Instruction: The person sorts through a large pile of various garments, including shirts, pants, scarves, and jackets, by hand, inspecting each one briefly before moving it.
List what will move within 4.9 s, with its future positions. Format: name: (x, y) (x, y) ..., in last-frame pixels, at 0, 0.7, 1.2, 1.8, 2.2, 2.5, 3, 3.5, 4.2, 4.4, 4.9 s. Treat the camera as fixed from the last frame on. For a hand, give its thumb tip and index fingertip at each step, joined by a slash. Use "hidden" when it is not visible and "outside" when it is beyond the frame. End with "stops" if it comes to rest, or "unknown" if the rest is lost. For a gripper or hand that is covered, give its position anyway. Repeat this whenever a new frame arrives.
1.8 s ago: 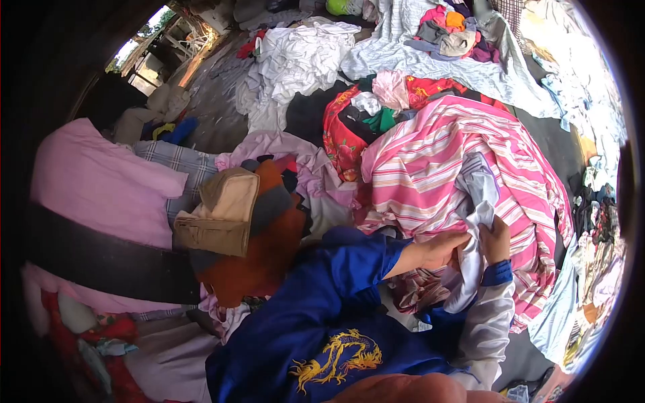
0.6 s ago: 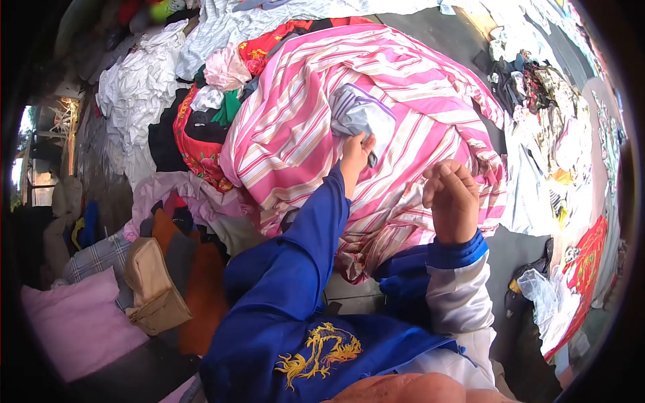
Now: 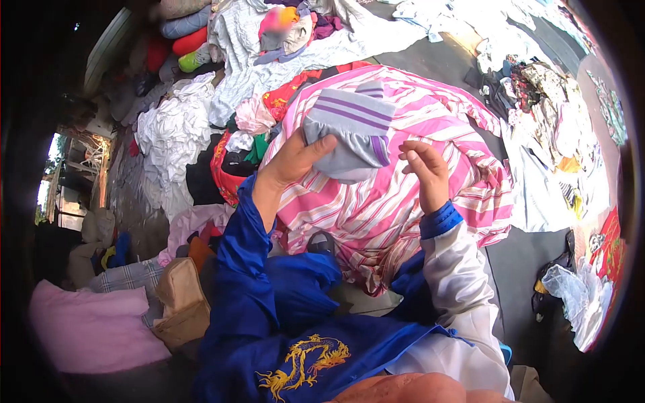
grey track pants with purple stripes: (349, 133) (363, 198) (337, 103) (382, 156) (374, 190) (367, 212) (375, 181) (379, 175) (419, 230) (428, 225) (569, 74)
left hand: (329, 137)/(340, 121) (334, 181)/(340, 171) (148, 112)/(148, 106) (283, 251)/(284, 247) (202, 214)/(206, 215) (202, 83)/(198, 79) (343, 196)/(337, 199) (349, 188)/(338, 188) (404, 225)/(399, 226) (407, 221)/(407, 214) (387, 263)/(392, 245)
right hand: (410, 154)/(406, 144) (397, 143)/(392, 146) (562, 71)/(555, 62) (467, 254)/(467, 245) (546, 221)/(543, 210) (497, 61)/(490, 42) (420, 200)/(423, 196) (405, 183)/(412, 182) (405, 231)/(393, 234) (407, 239)/(401, 227) (573, 100)/(574, 95)

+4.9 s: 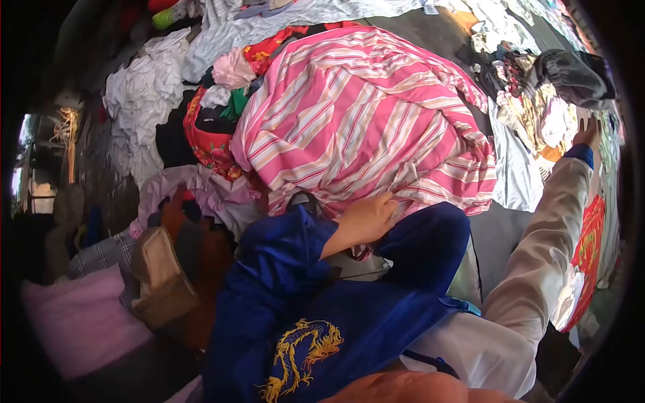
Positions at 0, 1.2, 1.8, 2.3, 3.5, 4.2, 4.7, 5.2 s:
pink and white striped sheet: (361, 119) (350, 120) (415, 137) (412, 126) (445, 127) (540, 220) (536, 254) (498, 173)
left hand: (391, 227)/(395, 208) (359, 258)/(361, 255) (384, 253)/(387, 247) (374, 246)/(378, 240) (307, 228)/(306, 210) (357, 230)/(358, 210) (401, 228)/(407, 199) (351, 152)/(340, 127)
right hand: (572, 100)/(574, 95) (323, 146)/(325, 140) (425, 175)/(429, 178) (414, 169)/(418, 171) (532, 99)/(530, 98) (603, 280)/(603, 280) (511, 268)/(515, 259) (432, 240)/(420, 208)

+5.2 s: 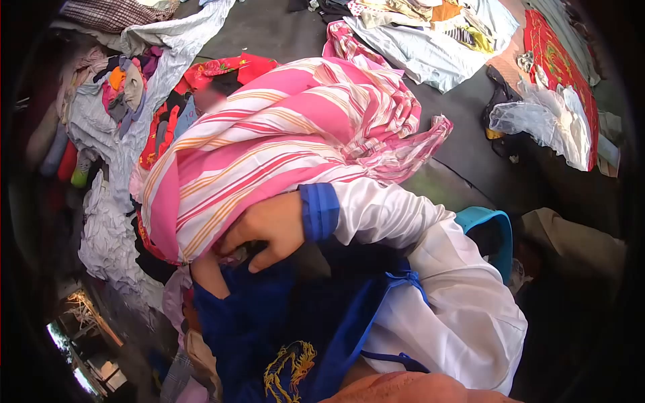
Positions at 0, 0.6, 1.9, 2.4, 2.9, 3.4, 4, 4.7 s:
pink and white striped sheet: (287, 136) (293, 150) (289, 141) (278, 130) (263, 132) (265, 137) stops
white dotted garment: hidden hidden (307, 136) (316, 129) (287, 131) (163, 257) (155, 240) (135, 243)
left hand: (210, 210)/(196, 195) (258, 275)/(256, 269) (266, 278)/(269, 273) (288, 280)/(282, 265) (264, 242)/(254, 227) (182, 222)/(189, 203) (177, 221)/(186, 204) (139, 247)/(141, 220)
right hand: (255, 265)/(227, 247) (325, 101)/(351, 93) (401, 203)/(408, 189) (331, 143)/(324, 137) (324, 113)/(320, 104) (216, 210)/(204, 196) (199, 204)/(195, 202) (193, 224)/(175, 191)

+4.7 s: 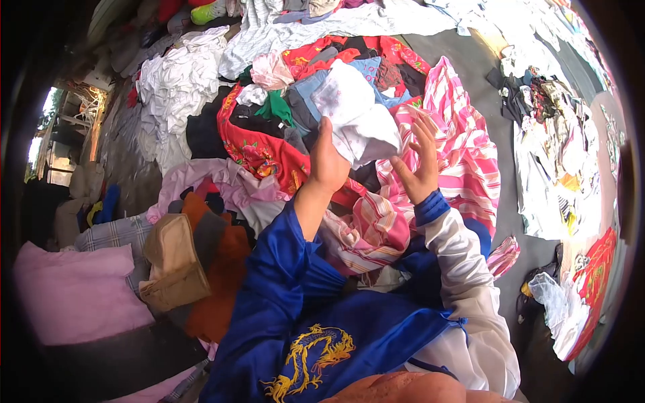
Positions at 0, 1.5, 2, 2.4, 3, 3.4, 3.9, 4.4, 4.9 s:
white dotted garment: (355, 113) (393, 164) (576, 157) hidden hidden hidden hidden hidden hidden
dark red fabric bow: (450, 204) (450, 204) (450, 204) (450, 204) (464, 185) (468, 179) (427, 159) (495, 192) (479, 360)
left hand: (324, 116)/(348, 100) (341, 126)/(348, 117) (367, 142)/(364, 131) (386, 162)/(384, 156) (399, 174)/(399, 166) (424, 197)/(419, 178) (407, 176)/(422, 191) (421, 187)/(433, 205) (411, 186)/(417, 190)
right hand: (393, 159)/(416, 124) (381, 177)/(389, 174) (562, 168)/(565, 164) (449, 216)/(451, 216) (482, 176)/(476, 172) (477, 154)/(466, 164) (445, 178)/(448, 155) (504, 207)/(504, 207) (485, 366)/(484, 366)

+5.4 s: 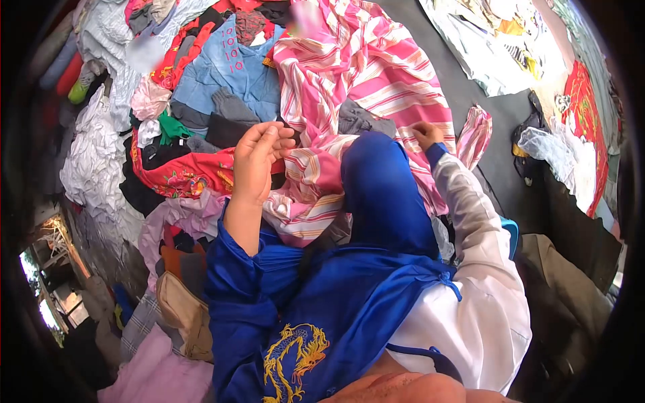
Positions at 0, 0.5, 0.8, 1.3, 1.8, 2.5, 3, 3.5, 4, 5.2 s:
pink and white striped sheet: (348, 86) (348, 86) (348, 86) (348, 86) (348, 86) (348, 86) (334, 87) (352, 99) (244, 178) (232, 203)
small dark grey cloth: (363, 120) (349, 118) (356, 114) (353, 113) (409, 73) hidden hidden hidden hidden hidden
left hand: (270, 131)/(280, 126) (257, 133)/(266, 129) (269, 137)/(278, 134) (262, 151)/(266, 147) (266, 142)/(272, 139) (281, 170)/(281, 165) (321, 202)/(321, 175) (299, 219)/(293, 213) (107, 384)/(97, 379) (183, 315)/(115, 277)
right hand: (413, 131)/(414, 128) (354, 119)/(355, 114) (381, 119)/(376, 107) (362, 128)/(351, 115) (423, 92)/(430, 77) (427, 163)/(432, 151) unknown

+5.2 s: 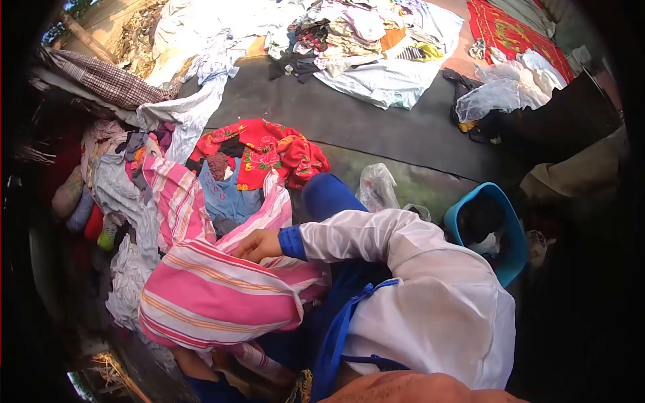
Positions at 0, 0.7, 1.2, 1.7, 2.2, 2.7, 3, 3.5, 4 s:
pink and white striped sheet: (227, 272) (252, 256) (346, 91) hidden hidden hidden hidden hidden hidden
red floral sheet: (262, 149) (262, 149) (262, 149) (262, 149) (262, 149) (240, 279) (242, 274) (294, 256) (307, 275)
left hand: (188, 312)/(152, 291) (264, 290)/(254, 256) (212, 270)/(201, 253) (283, 259)/(277, 243) (274, 255)/(273, 254) (269, 250)/(268, 251) (266, 257)/(262, 256) (286, 272)/(284, 271) (337, 296)/(336, 292)
right hand: (247, 264)/(233, 261) (268, 254)/(255, 236) (410, 45)/(414, 34) (386, 63)/(387, 57) (265, 238)/(264, 232) (283, 262)/(283, 253) (288, 239)/(296, 226) (368, 189)/(379, 182) (305, 251)/(290, 237)

